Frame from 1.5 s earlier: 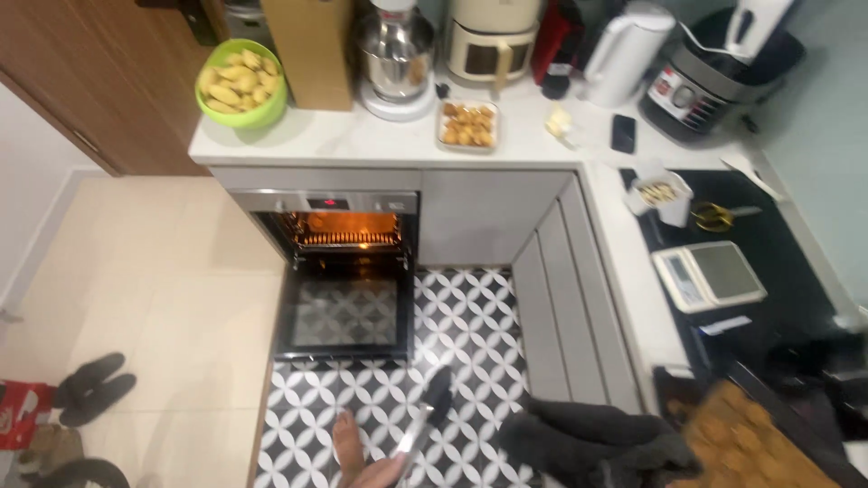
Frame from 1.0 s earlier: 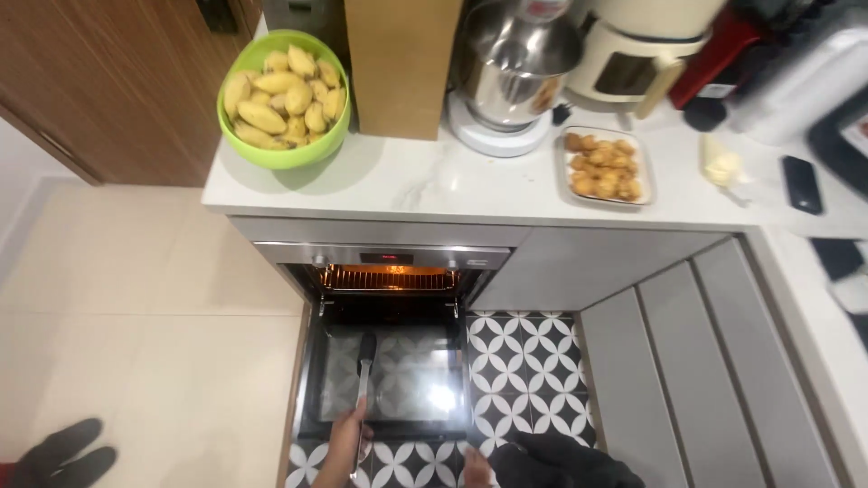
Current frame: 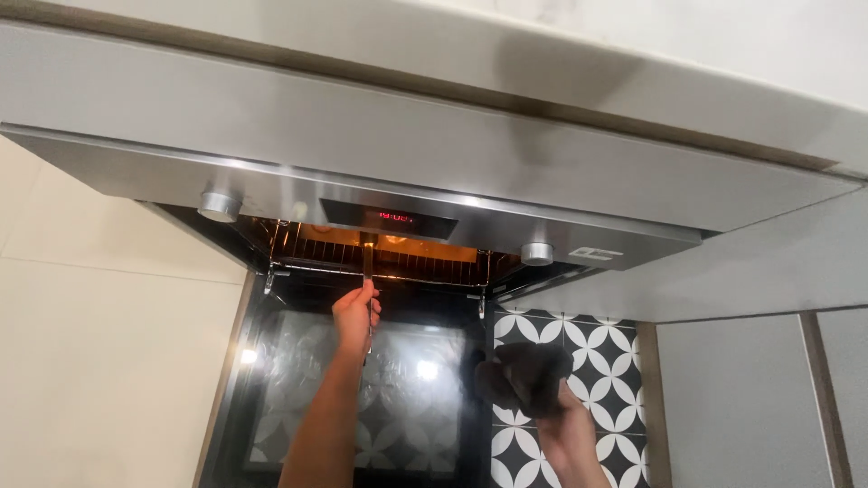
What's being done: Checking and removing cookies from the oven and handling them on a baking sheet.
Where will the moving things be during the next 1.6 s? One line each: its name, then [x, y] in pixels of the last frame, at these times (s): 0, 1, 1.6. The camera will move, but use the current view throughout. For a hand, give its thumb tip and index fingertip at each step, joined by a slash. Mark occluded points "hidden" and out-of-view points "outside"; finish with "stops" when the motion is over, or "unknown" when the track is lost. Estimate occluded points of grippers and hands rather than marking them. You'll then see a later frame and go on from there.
metal tongs with black tips: [368, 278] [327, 440] outside
dark gray cloth: [523, 377] [484, 403] outside
wire oven rack: [380, 252] [329, 360] [244, 475]
brown baking liner sheet: [393, 245] [364, 335] [294, 423]
round chocolate chip cookie: hidden [274, 381] outside
round chocolate chip cookie: hidden [287, 351] [173, 483]
round chocolate chip cookie: hidden [287, 321] [167, 439]
round chocolate chip cookie: hidden [294, 296] [172, 401]
round chocolate chip cookie: hidden [325, 302] [217, 392]
round chocolate chip cookie: hidden [300, 268] [171, 358]
round chocolate chip cookie: hidden [337, 273] [225, 349]
left hand: [369, 280]/[377, 292] [323, 468]/[333, 480] outside
right hand: [564, 380]/[543, 369] [495, 389]/[481, 395] [470, 475]/[455, 469]

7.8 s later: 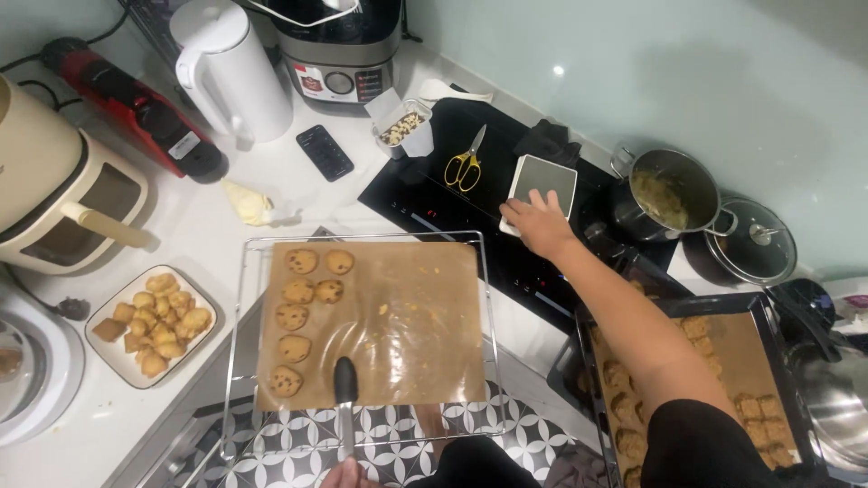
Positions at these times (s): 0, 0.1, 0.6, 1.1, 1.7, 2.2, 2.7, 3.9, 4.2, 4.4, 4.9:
metal tongs with black tips: [346, 431] [360, 417] [394, 382] [418, 349] [429, 334] [423, 329] [417, 345] [414, 385] [416, 382] [390, 415] [363, 317]
wire oven rack: [364, 342] [379, 329] [425, 306] [440, 278] [456, 264] [456, 259] stops
brown baking liner sheet: [373, 323] [390, 315] [431, 292] [446, 266] [465, 258] stops
white digital kitchen scale: [540, 194] [546, 182] [560, 170] stops
round chocolate chip cookie: [285, 381] [303, 364] [350, 322] [379, 294] [396, 275] [392, 265] [392, 256] stops
round chocolate chip cookie: [294, 348] [312, 335] [359, 302] [379, 276] [397, 258] [400, 249] stops
round chocolate chip cookie: [292, 316] [312, 304] [362, 275] [380, 249] [402, 234] [405, 226] stops
round chocolate chip cookie: [298, 290] [319, 280] [370, 256] [387, 231] [412, 216] [415, 210] stops
round chocolate chip cookie: [330, 290] [348, 281] [396, 260] [413, 235] [436, 224] [438, 220] stops
round chocolate chip cookie: [301, 260] [323, 250] [377, 231] [393, 207] [422, 195] [425, 189] stops
round chocolate chip cookie: [339, 260] [359, 252] [409, 237] [423, 212] [450, 205] [452, 200] stops
left hand: [352, 474]/[347, 464] [347, 442]/[352, 437] [393, 407]/[401, 419] [418, 369]/[426, 388] [425, 352]/[432, 371] [418, 347]/[418, 374] [409, 361]/[411, 390] [411, 397]/[414, 422] [412, 395]/[410, 425] [381, 441]/[367, 456] [369, 342]/[341, 351]
right hand: [527, 230]/[504, 207] [531, 216]/[510, 192] [535, 218]/[538, 189] [477, 434]/[479, 428] [479, 429]/[481, 426] [461, 451]/[464, 454] [457, 453]/[459, 457] [451, 455]/[452, 461] [451, 453]/[452, 459] [456, 449]/[456, 456] [531, 476]/[511, 453]

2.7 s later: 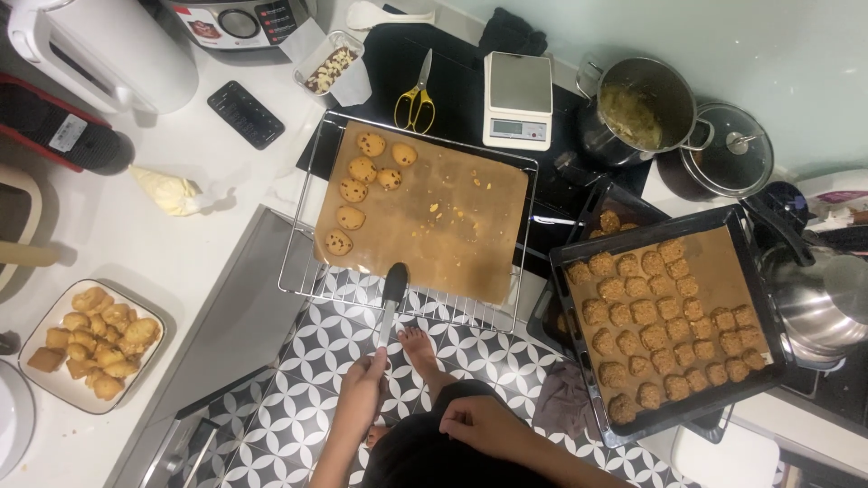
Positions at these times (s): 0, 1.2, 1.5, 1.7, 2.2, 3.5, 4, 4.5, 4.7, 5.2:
metal tongs with black tips: [387, 328] [391, 368] [392, 364] [371, 400] [322, 311] [37, 464] [282, 298] [325, 266] [322, 262] [144, 340]
round chocolate chip cookie: [338, 243] [336, 240] [336, 240] [336, 240] [336, 240] outside [25, 370] stops
round chocolate chip cookie: [350, 217] [350, 218] [350, 218] [350, 218] [350, 218] [350, 218] [350, 218] [350, 218] [344, 221] [142, 279]
left hand: [380, 347]/[388, 374] [389, 381]/[396, 404] [389, 380]/[392, 408] [365, 429]/[354, 444] [332, 337]/[304, 351] outside [272, 338]/[240, 328] [329, 301]/[300, 306] [327, 298]/[299, 307] [181, 377]/[174, 396]
right hand: [443, 428]/[446, 431] [438, 430]/[440, 435] [437, 428]/[440, 433] [442, 424]/[443, 429] [518, 441]/[497, 420] [378, 356]/[373, 341] [443, 378]/[442, 361] [469, 372]/[465, 354] [478, 378]/[473, 362] [479, 367]/[466, 357]

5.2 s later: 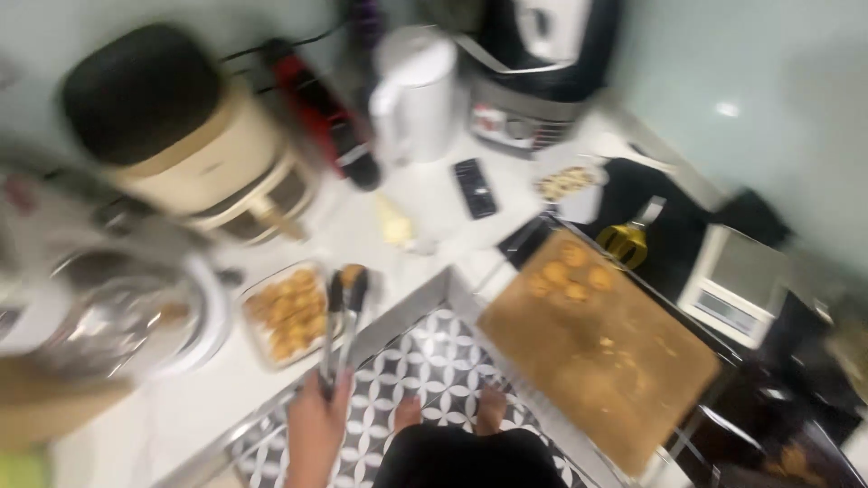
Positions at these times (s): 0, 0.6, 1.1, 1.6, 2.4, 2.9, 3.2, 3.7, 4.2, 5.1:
metal tongs with black tips: [339, 329] [333, 323] [505, 314] [484, 319] [269, 337] [515, 302] [517, 301] [517, 298] [408, 297] [447, 321]
round chocolate chip cookie: [350, 275] [245, 302] [245, 302] [245, 302] hidden hidden hidden hidden hidden hidden
round chocolate chip cookie: [538, 286] [538, 286] [538, 286] [504, 283] [261, 299] [261, 299] [261, 299] [261, 299] [261, 299] hidden
round chocolate chip cookie: [555, 272] [555, 272] [555, 272] [555, 272] [555, 272] [555, 272] [555, 272] [543, 265] [424, 242] [238, 301]
left hand: [351, 375]/[335, 384] [338, 371]/[309, 371] [498, 345]/[474, 334] [478, 351]/[462, 356] [294, 369]/[262, 384] [513, 328]/[484, 316] [510, 327]/[481, 312] [508, 321]/[482, 321] [396, 344]/[394, 358] [428, 365]/[400, 343]
right hand: outside/[555, 485] outside/[583, 473] [596, 345]/[601, 337] [579, 356]/[581, 351] [537, 365]/[540, 361] [596, 389]/[598, 386] [626, 401]/[629, 398] [626, 399]/[628, 398] [575, 371]/[577, 365] [535, 372]/[537, 368]

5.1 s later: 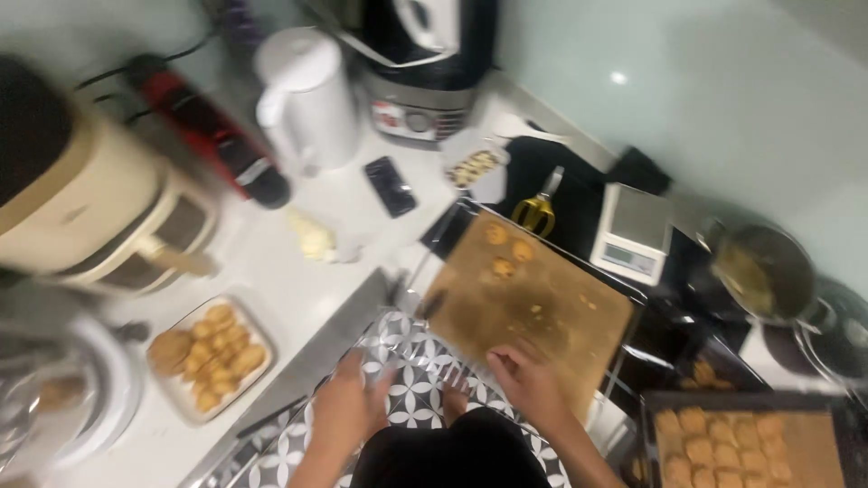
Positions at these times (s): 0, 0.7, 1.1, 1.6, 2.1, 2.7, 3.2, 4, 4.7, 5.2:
metal tongs with black tips: [400, 325] [484, 304] [379, 317] [185, 381] [459, 285] [475, 268] [186, 406] [490, 297] [470, 293] [166, 417]
round chocolate chip cookie: [503, 267] [499, 271] [390, 274] [189, 327] [167, 352] stops
round chocolate chip cookie: [495, 235] [495, 235] [495, 235] [495, 235] [495, 235] [485, 233] [186, 348] [192, 329] stops
round chocolate chip cookie: [522, 251] [522, 251] [522, 251] [522, 251] [522, 251] [522, 251] [522, 251] [522, 251] [486, 252] [173, 354]
left hand: [388, 373]/[356, 356] [481, 326]/[458, 318] [381, 358]/[367, 364] [214, 399]/[177, 422] [456, 315]/[425, 302] [473, 294]/[451, 299] [218, 435]/[194, 464] [485, 324]/[460, 310] [464, 323]/[446, 319] [193, 451]/[166, 475]
right hand: [492, 357]/[494, 353] [559, 376]/[560, 372] [520, 366]/[523, 360] [474, 365]/[474, 359] [532, 379]/[535, 375] [557, 378]/[558, 376] [463, 361]/[465, 354] [524, 386]/[527, 383] [542, 385]/[545, 379] [420, 379]/[419, 371]

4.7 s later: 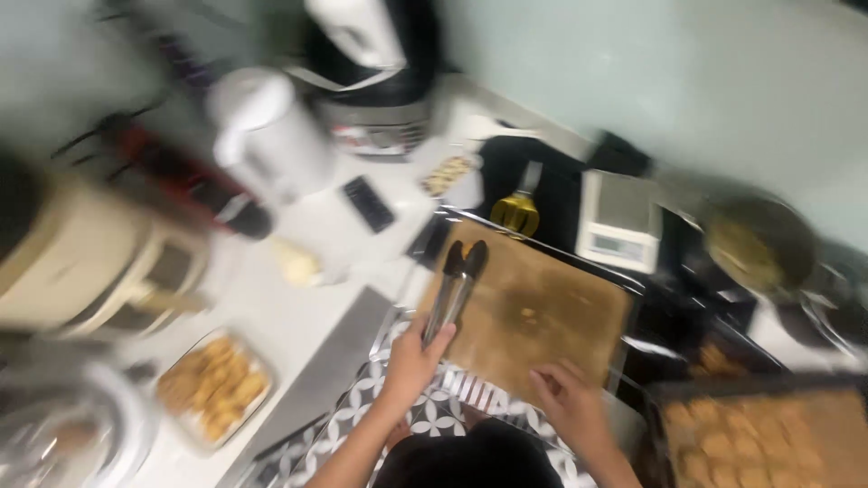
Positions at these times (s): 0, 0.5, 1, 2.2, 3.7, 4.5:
metal tongs with black tips: [450, 296] [165, 456] [235, 409] [261, 295] [303, 305] [303, 305]
brown baking liner sheet: [523, 314] [523, 314] [523, 314] [512, 307] [475, 329] [474, 326]
round chocolate chip cookie: [467, 252] [171, 392] [192, 362] [192, 362] hidden hidden
left hand: [446, 327]/[431, 324] [197, 483]/outside [243, 443]/[232, 454] [297, 308]/[251, 313] [395, 334]/[393, 339] [399, 335]/[397, 337]
right hand: [532, 379]/[534, 372] [407, 388]/[405, 381] [384, 414]/[385, 407] [420, 344]/[424, 327] [599, 364]/[603, 367] [583, 311]/[595, 304]

